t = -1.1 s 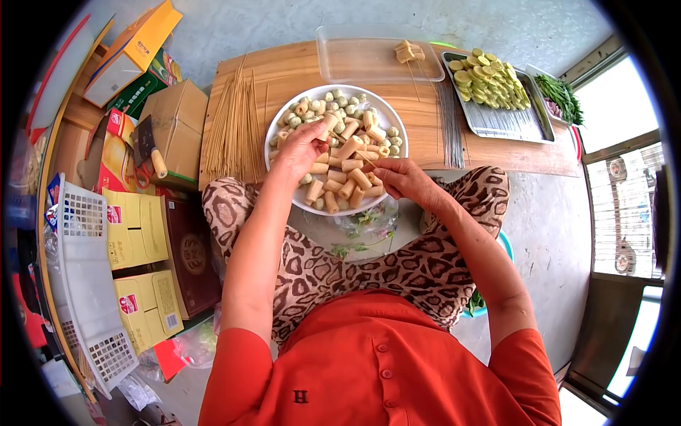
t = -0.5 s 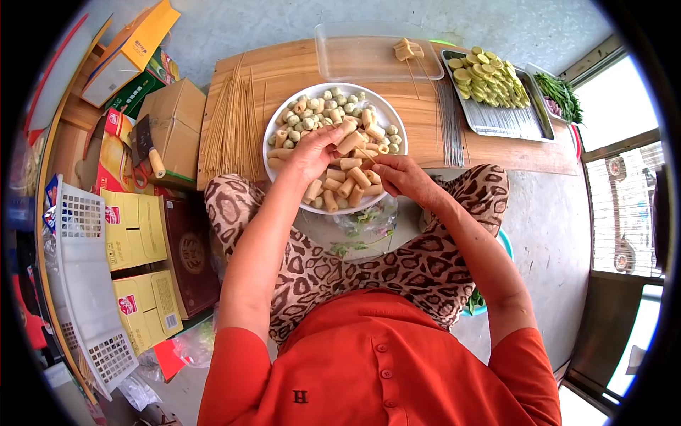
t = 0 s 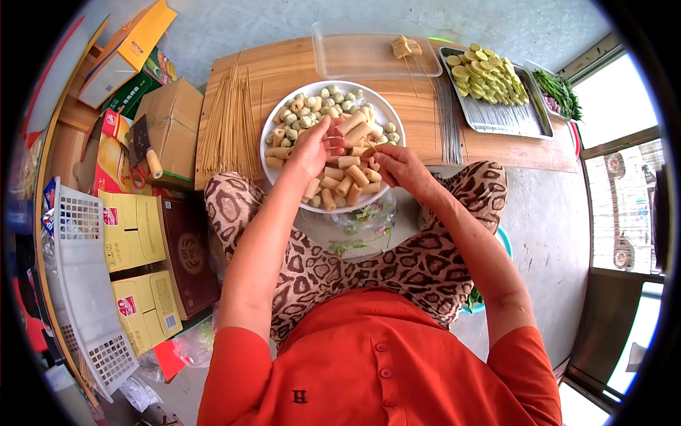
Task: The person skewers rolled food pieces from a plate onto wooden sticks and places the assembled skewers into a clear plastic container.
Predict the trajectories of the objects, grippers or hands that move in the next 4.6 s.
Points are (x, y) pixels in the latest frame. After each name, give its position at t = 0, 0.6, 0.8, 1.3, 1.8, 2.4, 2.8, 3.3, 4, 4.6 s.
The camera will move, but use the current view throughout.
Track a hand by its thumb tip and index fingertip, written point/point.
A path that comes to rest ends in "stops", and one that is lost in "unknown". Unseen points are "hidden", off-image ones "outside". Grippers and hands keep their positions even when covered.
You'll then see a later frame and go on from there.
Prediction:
tan rolled food piece: (358, 134) (364, 129) (356, 140) (353, 144) (350, 147) (352, 145) (354, 143) (356, 143) (369, 126) (372, 126)
tan rolled food piece: (350, 124) (357, 118) (348, 129) (345, 135) (341, 140) (344, 136) (346, 133) (349, 132) (364, 117) (367, 117)
tan rolled food piece: hidden (347, 145) (316, 120) (313, 118) (314, 118) (326, 119) (339, 125) (341, 124) (357, 108) (359, 108)
left hand: (329, 120)/(341, 123) (345, 147)/(342, 142) (312, 120)/(314, 120) (305, 117)/(306, 118) (307, 117)/(308, 118) (318, 120)/(319, 120) (335, 126)/(338, 125) (341, 130)/(342, 124) (336, 129)/(343, 130) (347, 149)/(347, 148)

